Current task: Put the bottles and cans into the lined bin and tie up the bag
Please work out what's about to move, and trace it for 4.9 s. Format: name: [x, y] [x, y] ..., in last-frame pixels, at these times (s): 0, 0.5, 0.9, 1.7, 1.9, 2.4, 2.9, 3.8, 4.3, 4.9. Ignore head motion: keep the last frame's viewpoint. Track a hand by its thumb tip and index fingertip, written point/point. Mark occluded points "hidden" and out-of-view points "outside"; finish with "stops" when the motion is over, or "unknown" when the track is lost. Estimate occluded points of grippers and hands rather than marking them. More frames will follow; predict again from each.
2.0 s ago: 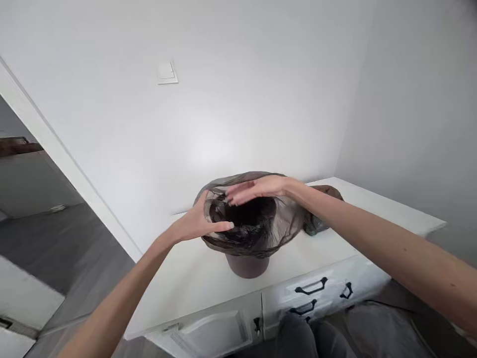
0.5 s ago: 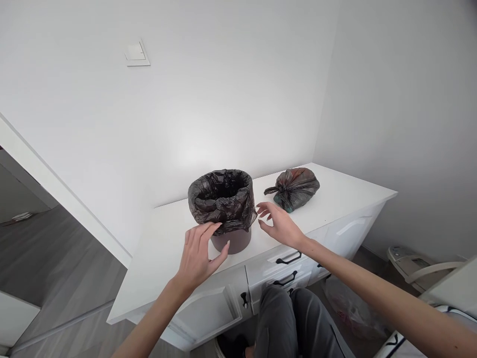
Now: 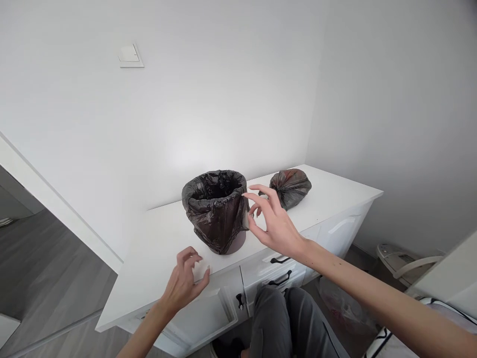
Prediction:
small brown bin lined with a black bag: [217, 211] [216, 201] [232, 180] [257, 168] stops
left hand: [206, 268]/[204, 257] [199, 255]/[198, 258] [197, 257]/[199, 264] [200, 260]/[201, 267] [202, 258]/[203, 257] [208, 240]/[201, 228] [208, 236]/[201, 226] [210, 243]/[203, 232] [210, 244]/[204, 233] [213, 248]/[206, 236]
right hand: [254, 216]/[244, 196] [219, 203]/[224, 191] [229, 177]/[235, 166] [241, 203]/[240, 187] [239, 222]/[240, 210] [243, 226]/[245, 215] [243, 226]/[245, 215] unknown

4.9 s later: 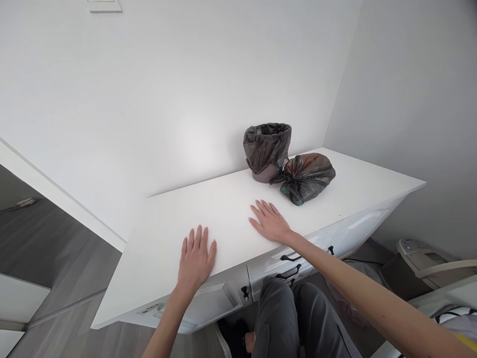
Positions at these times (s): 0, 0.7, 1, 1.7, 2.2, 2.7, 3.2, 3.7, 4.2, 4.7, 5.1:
loose black plastic trash bag: [307, 177] [307, 177] [307, 177] [306, 176] [290, 195] [242, 230] [252, 233] [254, 233] [250, 229] [250, 232] [253, 227]
left hand: [214, 245]/[207, 230] [215, 244]/[207, 229] [215, 244]/[207, 229] [213, 245]/[207, 230] [213, 246]/[210, 232] [236, 247]/[232, 244] [240, 248]/[239, 244] [234, 247]/[232, 242] [206, 238]/[197, 232] [202, 240]/[199, 229] [251, 254]/[249, 235]
right hand: [250, 219]/[252, 206] [251, 221]/[253, 208] [257, 230]/[255, 216] [301, 186]/[298, 175] [285, 205]/[282, 193] [252, 252]/[237, 239] [262, 257]/[248, 238] [266, 249]/[256, 238] [288, 219]/[287, 217] [289, 216]/[285, 223] [280, 227]/[284, 225]

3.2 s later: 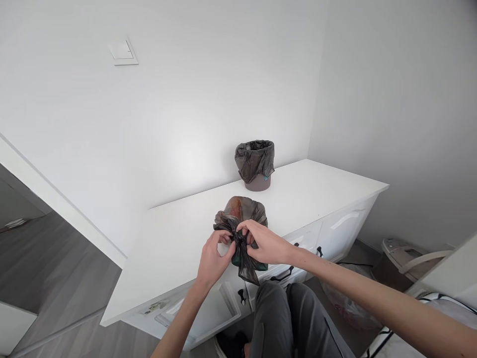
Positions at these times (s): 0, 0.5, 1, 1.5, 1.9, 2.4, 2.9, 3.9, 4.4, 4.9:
loose black plastic trash bag: [241, 229] [243, 229] [240, 227] [239, 227] [243, 225] [229, 225] [226, 225] [227, 228] [226, 231] [221, 233]
clear plastic bottle with teal cap: hidden hidden hidden hidden hidden hidden [230, 235] [230, 234] [194, 222] [150, 208]
left hand: [232, 241]/[231, 238] [228, 242]/[226, 238] [204, 237]/[196, 233] [201, 236]/[198, 227] [241, 246]/[239, 230] [226, 258]/[229, 250] [224, 250]/[223, 251] [229, 244]/[224, 241] unknown
right hand: [250, 248]/[238, 233] [252, 240]/[244, 231] [269, 215]/[269, 214] [269, 213]/[268, 219] [264, 223]/[269, 223] [244, 225]/[248, 239] [250, 216]/[251, 232] [252, 220]/[255, 225] stops

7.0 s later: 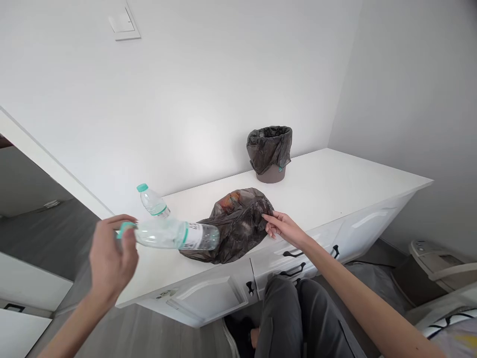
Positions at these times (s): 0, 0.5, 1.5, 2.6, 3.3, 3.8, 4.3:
loose black plastic trash bag: [237, 225] [232, 227] [233, 227] [247, 221] [237, 227] [237, 228] [240, 227]
clear plastic bottle with teal cap: [170, 235] [127, 228] [142, 217] stops
orange soda can: hidden hidden hidden [245, 215] [140, 255] stops
left hand: [137, 230]/[139, 224] [109, 205]/[104, 208] [148, 213]/[136, 211] [251, 234]/[250, 207] [140, 260]/[151, 249] [160, 254]/[135, 252] [189, 254]/[194, 241]
right hand: [263, 216]/[267, 223] [264, 216]/[268, 224] [264, 215]/[269, 221] [273, 213]/[284, 222] [269, 214]/[279, 222] [270, 215]/[280, 222] [277, 214]/[291, 224]

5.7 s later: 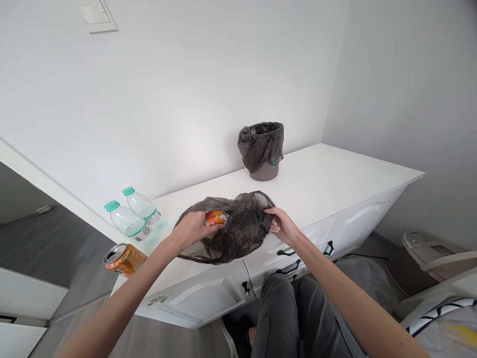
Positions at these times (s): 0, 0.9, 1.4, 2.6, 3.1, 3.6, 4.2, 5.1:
loose black plastic trash bag: [234, 229] [226, 240] [227, 243] [235, 263] [228, 293] [268, 245] [234, 232] [235, 230]
orange soda can: [215, 219] [160, 233] stops
left hand: [221, 224]/[212, 219] [179, 233]/[163, 230] [178, 240]/[145, 233] [202, 264]/[192, 242] [194, 279]/[196, 257] [173, 225]/[171, 228] [238, 255]/[241, 229] [193, 242]/[196, 252]
right hand: [265, 212]/[277, 219] [269, 208]/[281, 217] [268, 209]/[280, 217] [279, 217]/[273, 217] [237, 236]/[237, 225] [300, 184]/[299, 179] [279, 211]/[279, 209] [288, 222]/[293, 231]

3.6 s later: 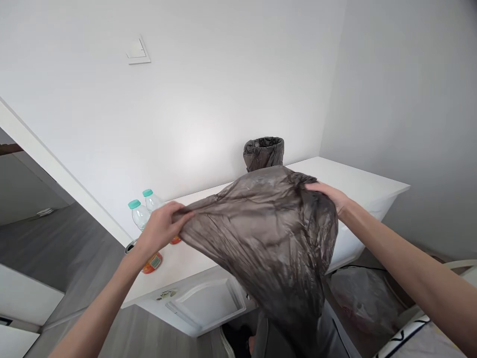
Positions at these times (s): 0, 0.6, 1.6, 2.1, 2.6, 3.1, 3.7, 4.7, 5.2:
loose black plastic trash bag: [272, 237] [242, 228] [242, 228] [243, 223] [254, 232] [231, 240] [229, 233] [230, 230] [239, 220]
left hand: [194, 217]/[191, 221] [245, 248]/[248, 227] [205, 236]/[207, 246] [258, 229]/[257, 213] [243, 238]/[249, 225] [217, 261]/[225, 250] [213, 248]/[220, 249] [225, 241]/[227, 226] [211, 238]/[206, 221]
right hand: [299, 187]/[299, 184] [281, 211]/[282, 210] [289, 223]/[294, 231] [285, 220]/[289, 220] [276, 221]/[274, 224] [232, 216]/[233, 218] [240, 240]/[233, 232] [239, 231]/[233, 222] [228, 236]/[228, 224]

